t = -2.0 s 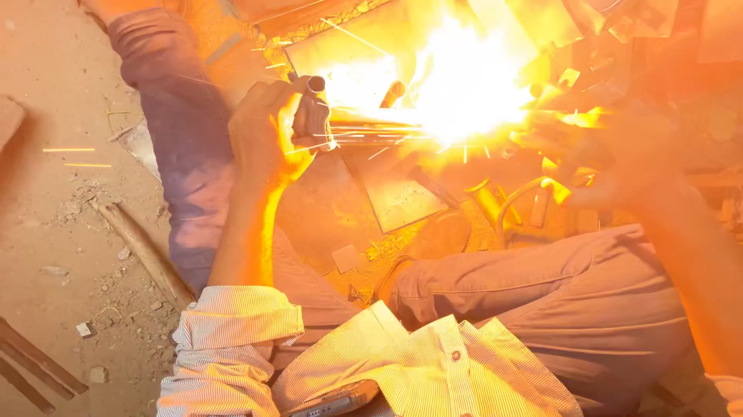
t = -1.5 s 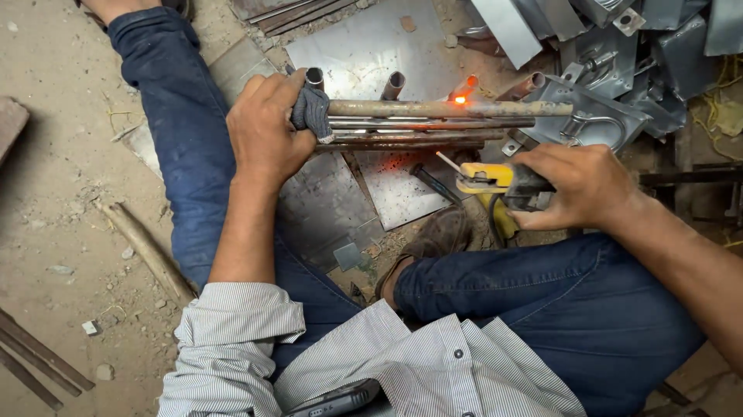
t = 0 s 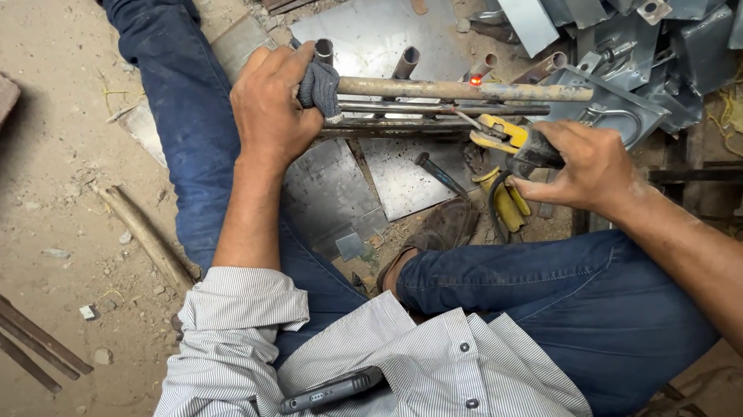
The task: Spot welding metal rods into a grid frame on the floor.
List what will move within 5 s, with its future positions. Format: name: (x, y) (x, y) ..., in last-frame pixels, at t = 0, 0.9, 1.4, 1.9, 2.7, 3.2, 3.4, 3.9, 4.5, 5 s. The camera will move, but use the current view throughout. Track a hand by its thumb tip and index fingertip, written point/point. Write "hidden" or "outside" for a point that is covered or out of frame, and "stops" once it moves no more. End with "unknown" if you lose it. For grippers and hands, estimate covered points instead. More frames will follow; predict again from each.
yellow and black electrode holder: (517, 142) (513, 160) (515, 139) (514, 135) (512, 147) (513, 143) (511, 142) (510, 153) (481, 165) (476, 151)
right hand: (514, 182)/(537, 126) (510, 197)/(527, 139) (512, 184)/(534, 125) (508, 181)/(530, 123) (513, 186)/(531, 130) (513, 184)/(535, 127) (512, 181)/(534, 126) (516, 186)/(524, 134) (478, 198)/(493, 150) (469, 178)/(492, 139)

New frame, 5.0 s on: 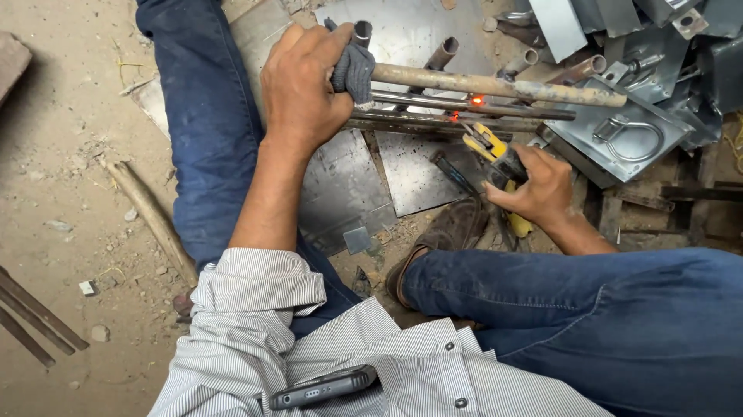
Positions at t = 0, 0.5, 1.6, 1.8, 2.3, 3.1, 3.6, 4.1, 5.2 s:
yellow and black electrode holder: (496, 154) (499, 160) (499, 154) (496, 152) (493, 168) (488, 159) (488, 172) (491, 164) (498, 155)
right hand: (486, 182)/(512, 144) (489, 190)/(500, 152) (486, 180)/(508, 140) (486, 181)/(505, 145) (486, 189)/(507, 158) (485, 180)/(505, 149) (491, 188)/(508, 160) (490, 184)/(508, 152) (495, 184)/(506, 149)

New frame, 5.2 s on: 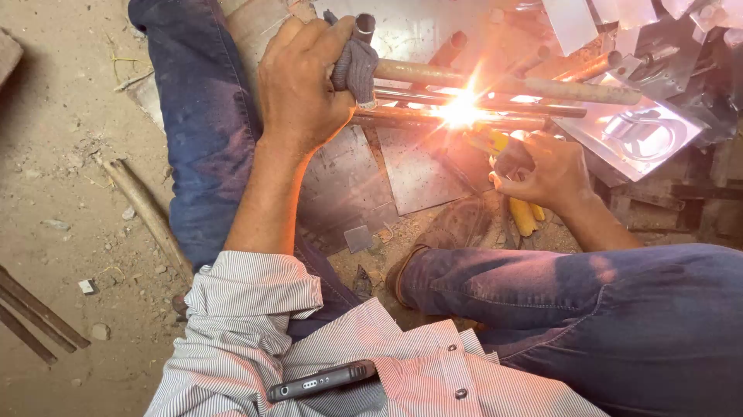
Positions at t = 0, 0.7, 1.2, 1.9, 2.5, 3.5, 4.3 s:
yellow and black electrode holder: (499, 148) (501, 170) (492, 172) (495, 165) (489, 161) (482, 169) (479, 157)
left hand: (350, 72)/(351, 21) (337, 71)/(346, 19) (333, 73)/(344, 18) (331, 73)/(345, 23) (324, 65)/(346, 15) (333, 70)/(350, 19) (338, 67)/(349, 28)
right hand: (496, 177)/(507, 142) (496, 190)/(514, 157) (490, 192)/(508, 158) (494, 188)/(512, 153) (489, 182)/(507, 145) (479, 187)/(493, 152) (478, 184)/(493, 145)

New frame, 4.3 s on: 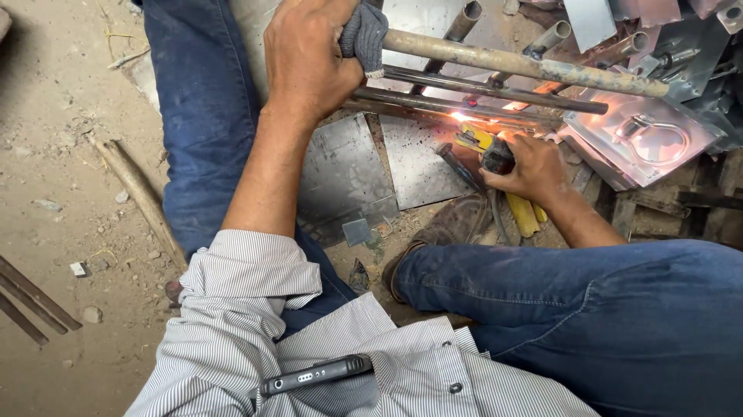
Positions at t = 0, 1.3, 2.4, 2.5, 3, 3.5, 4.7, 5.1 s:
left hand: (345, 46)/(358, 4) (349, 50)/(369, 1) (344, 47)/(358, 5) (341, 49)/(357, 4) (358, 49)/(366, 15) (344, 52)/(361, 3) (361, 49)/(363, 22) (341, 50)/(358, 15)
right hand: (483, 175)/(500, 136) (478, 173)/(486, 131) (478, 176)/(496, 141) (478, 175)/(496, 141) (475, 172)/(493, 143) (482, 173)/(502, 152) (483, 169)/(495, 153) (485, 181)/(499, 147)

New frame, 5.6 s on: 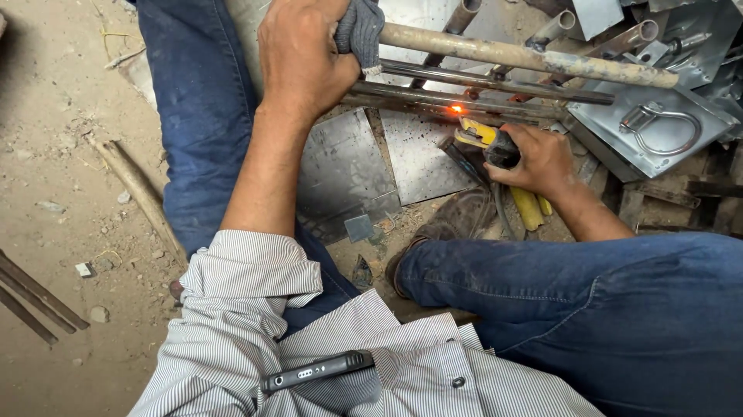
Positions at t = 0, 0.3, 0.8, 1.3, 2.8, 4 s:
yellow and black electrode holder: (486, 140) (486, 139) (486, 135) (470, 185) (473, 180) hidden
left hand: (333, 48)/(348, 10) (336, 46)/(351, 13) (335, 47)/(352, 3) (338, 45)/(350, 7) (332, 48)/(349, 12) (347, 49)/outside
right hand: (486, 167)/(504, 126) (486, 165)/(503, 124) (485, 164)/(503, 123) (475, 198)/(484, 169) (478, 197)/(489, 165) (694, 350)/(713, 344)

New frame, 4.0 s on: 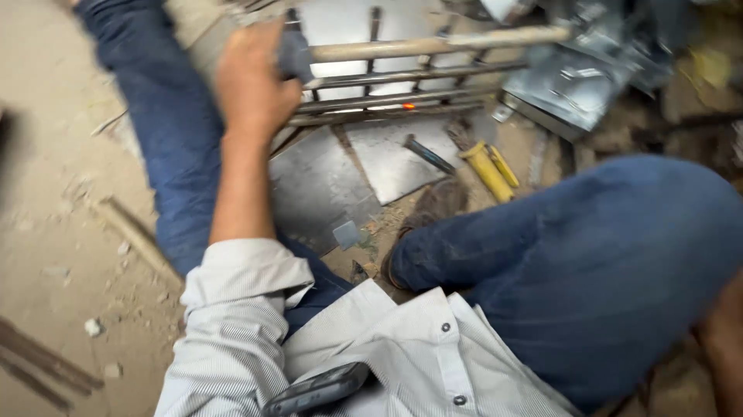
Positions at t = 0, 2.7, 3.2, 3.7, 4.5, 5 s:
welded metal rod grid: (406, 74) (398, 89) (383, 64) (313, 11) (372, 41) (366, 23)
grey cloth rag: (294, 54) (295, 119) (285, 81) (276, 99) (371, 145) (383, 140)
left hand: (283, 73)/(283, 21) (294, 128)/(290, 82) (279, 91)/(272, 44) (281, 112)/(239, 72) (372, 156)/(346, 109) (375, 117)/(347, 107)

